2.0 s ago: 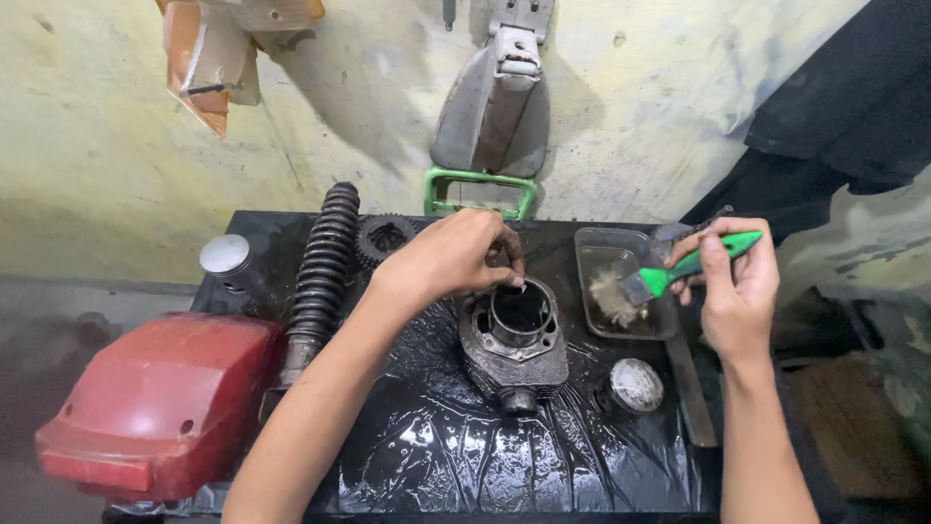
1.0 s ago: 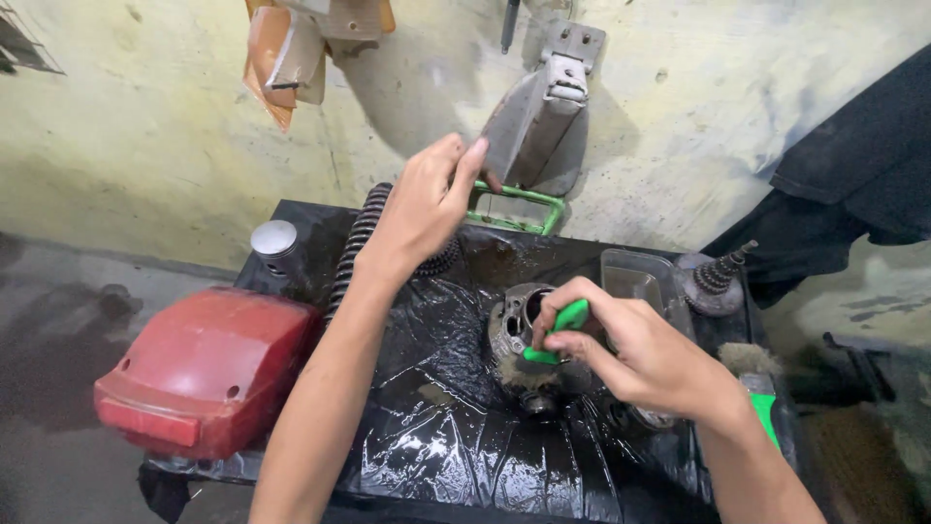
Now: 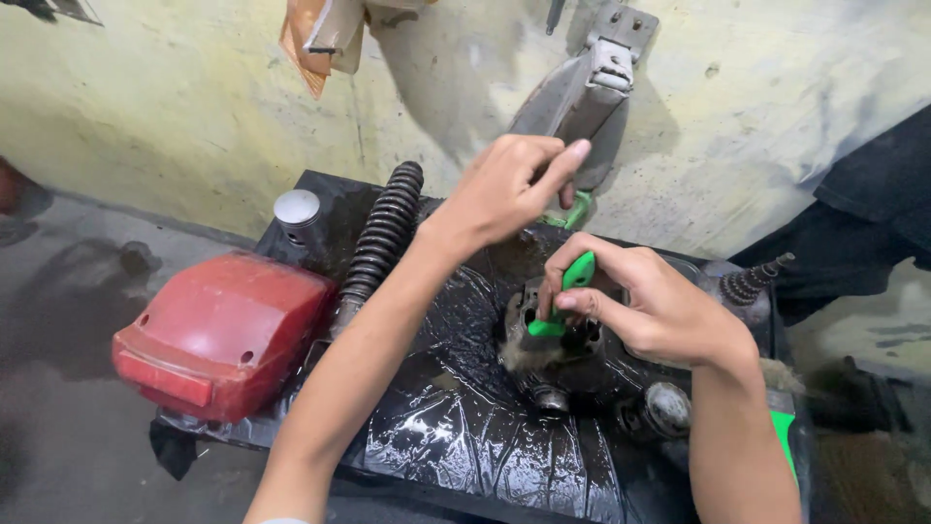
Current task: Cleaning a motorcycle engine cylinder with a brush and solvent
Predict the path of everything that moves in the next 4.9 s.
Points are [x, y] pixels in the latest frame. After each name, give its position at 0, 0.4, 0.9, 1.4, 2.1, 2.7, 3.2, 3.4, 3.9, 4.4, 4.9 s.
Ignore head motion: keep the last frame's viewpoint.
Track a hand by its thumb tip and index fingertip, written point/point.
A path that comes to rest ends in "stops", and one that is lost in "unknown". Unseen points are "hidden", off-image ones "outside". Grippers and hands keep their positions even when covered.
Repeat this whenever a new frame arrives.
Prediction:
green-handled paintbrush: [550, 319] [538, 307] [531, 274] [540, 291] [540, 280] [565, 267] [550, 281] [586, 252] [579, 254] [602, 252] [641, 269]
left hand: [586, 148]/[565, 209] [573, 139]/[511, 181] [593, 152]/[536, 193] [601, 156]/[558, 188] [600, 172]/[566, 194] [636, 222]/[651, 64] [611, 220]/[633, 191] [614, 214]/[644, 181] [621, 212]/[644, 176] [617, 206]/[633, 174] [622, 207]/[638, 184]
right hand: [556, 293]/[553, 298] [546, 276]/[542, 275] [542, 252]/[538, 240] [542, 267]/[537, 259] [557, 268]/[550, 255] [609, 256]/[592, 249] [577, 276]/[562, 257] [579, 266]/[571, 249] [589, 259]/[583, 228] [618, 227]/[610, 220] [643, 226]/[638, 236]

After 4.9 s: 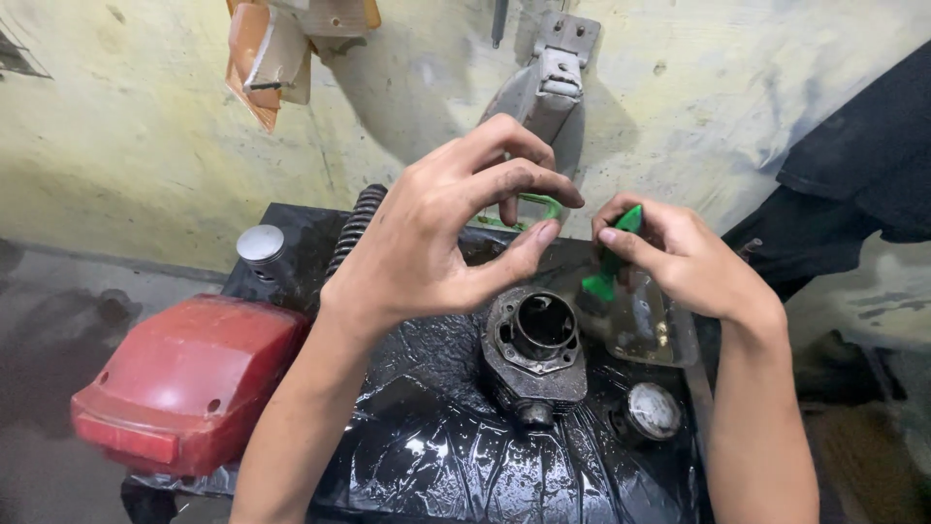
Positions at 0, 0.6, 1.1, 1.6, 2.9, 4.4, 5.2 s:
green-handled paintbrush: [605, 274] [606, 279] [605, 271] [608, 314] [607, 273] [526, 295] [529, 301]
right hand: [601, 231]/[599, 242] [594, 237]/[588, 238] [603, 227]/[604, 228] [586, 270]/[578, 266] [603, 223]/[598, 223] [544, 275]/[535, 267] [527, 321]/[513, 292]

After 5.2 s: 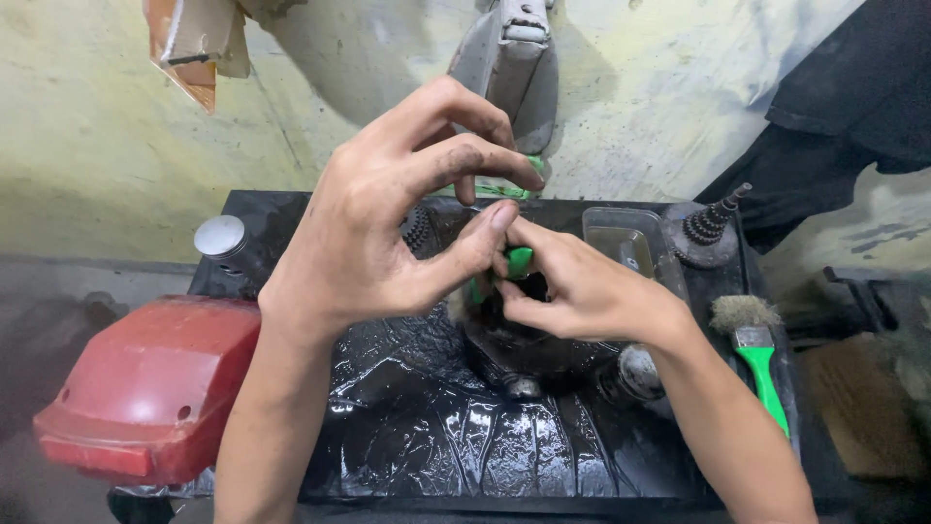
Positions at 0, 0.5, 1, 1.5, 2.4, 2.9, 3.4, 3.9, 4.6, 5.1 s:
green-handled paintbrush: [503, 272] [511, 261] [511, 265] [503, 275] [515, 271] [514, 280] [535, 301] [531, 305] [533, 308] [534, 300]
left hand: [512, 201]/[528, 176] [509, 197]/[527, 177] [495, 202]/[513, 175] [494, 208]/[509, 182] [491, 210]/[506, 177] [502, 225]/[517, 192] [513, 239]/[526, 207] [513, 257]/[533, 220] [506, 263]/[527, 219] [510, 255]/[533, 216]
right hand: [502, 294]/[485, 264] [501, 284]/[480, 227] [501, 286]/[497, 270] [502, 289]/[482, 245] [512, 291]/[511, 280] [513, 295]/[499, 273] [548, 298]/[534, 272] [530, 282]/[520, 275] [531, 282]/[485, 260] [542, 277]/[496, 248]

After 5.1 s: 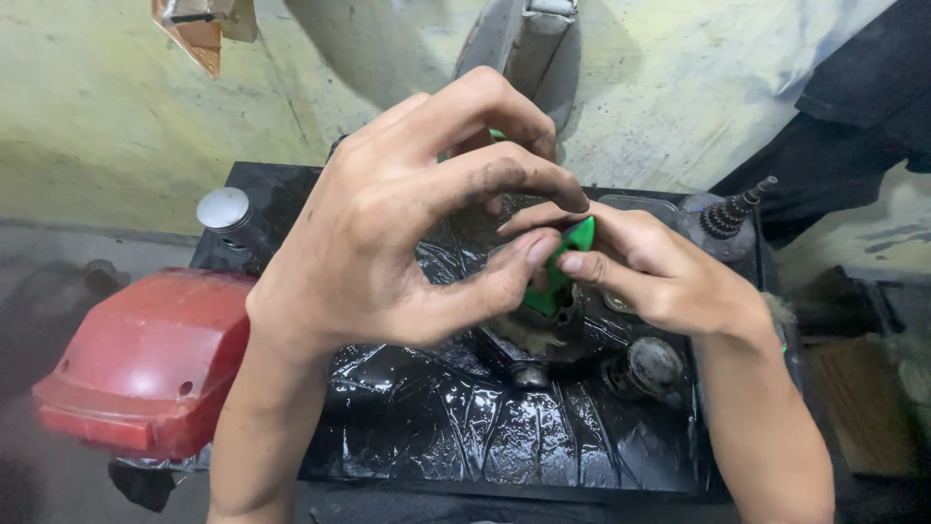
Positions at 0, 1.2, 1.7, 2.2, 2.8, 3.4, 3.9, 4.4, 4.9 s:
green-handled paintbrush: [553, 285] [558, 292] [559, 289] [565, 309] [524, 317] [536, 339] [545, 355] [536, 343] [571, 358]
left hand: [542, 235]/[569, 192] [552, 234]/[570, 199] [558, 227]/[570, 199] stops
right hand: [563, 261]/[513, 228] [565, 261]/[537, 263] [572, 260]/[539, 262] [556, 271]/[543, 286] [536, 290]/[506, 305] [549, 334]/[532, 346] [581, 359]/[561, 377] [559, 343]/[544, 357] [557, 356]/[559, 371]

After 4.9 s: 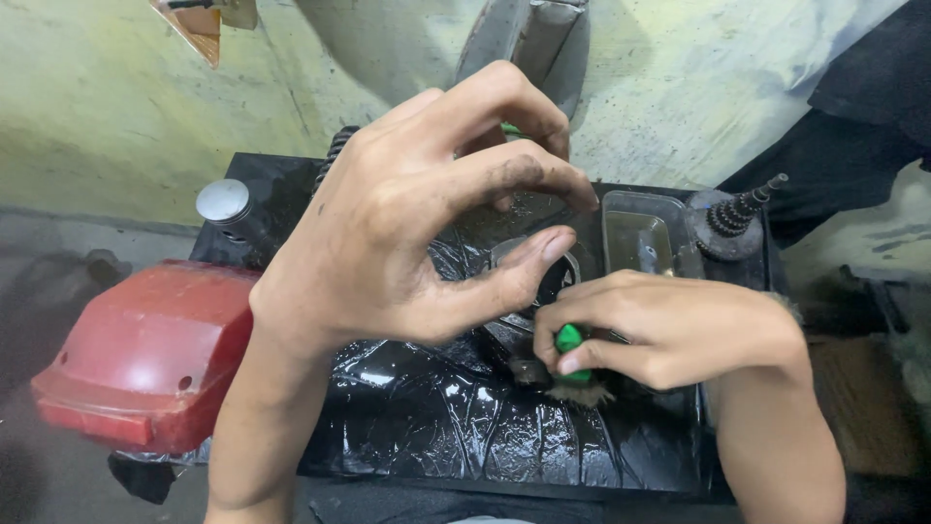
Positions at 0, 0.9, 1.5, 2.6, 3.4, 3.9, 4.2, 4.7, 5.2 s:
green-handled paintbrush: [573, 361] [508, 349] [563, 318] [627, 290] [614, 336] [573, 354] [576, 369] [582, 347] [569, 358]
right hand: [559, 359]/[560, 374] [513, 359]/[505, 368] [603, 324]/[580, 326] [639, 271]/[615, 276] [597, 327]/[600, 341] [576, 354]/[563, 357] [594, 385]/[592, 397] [601, 351]/[580, 360] [562, 375]/[556, 386]

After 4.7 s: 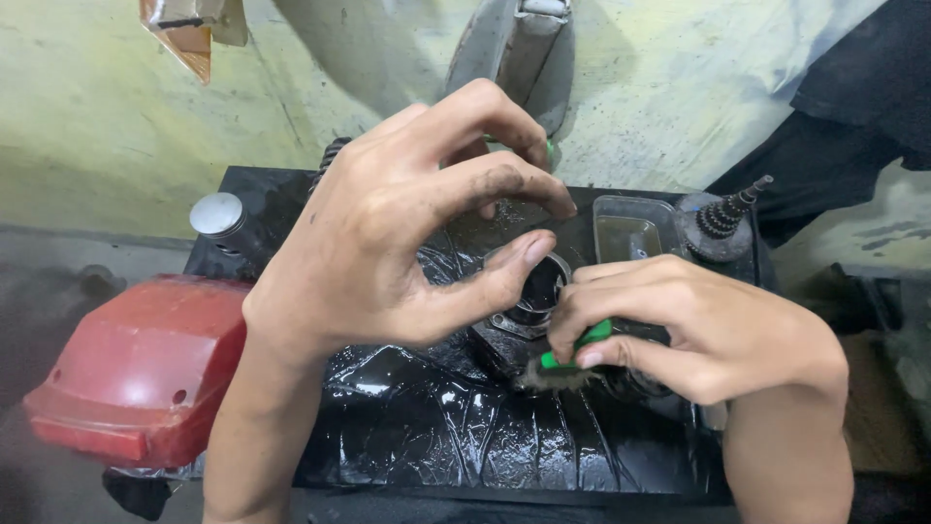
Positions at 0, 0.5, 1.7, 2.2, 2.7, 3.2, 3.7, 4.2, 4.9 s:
green-handled paintbrush: [567, 351] [557, 363] [509, 369] [501, 372] [589, 341] [589, 379] [579, 374] [566, 372] [501, 359]
right hand: [585, 355]/[566, 364] [550, 380]/[546, 391] [514, 382]/[508, 395] [505, 386]/[498, 397] [610, 345]/[591, 359] [604, 403]/[597, 413] [567, 400]/[554, 396] [556, 391]/[532, 390] [504, 369]/[478, 364]

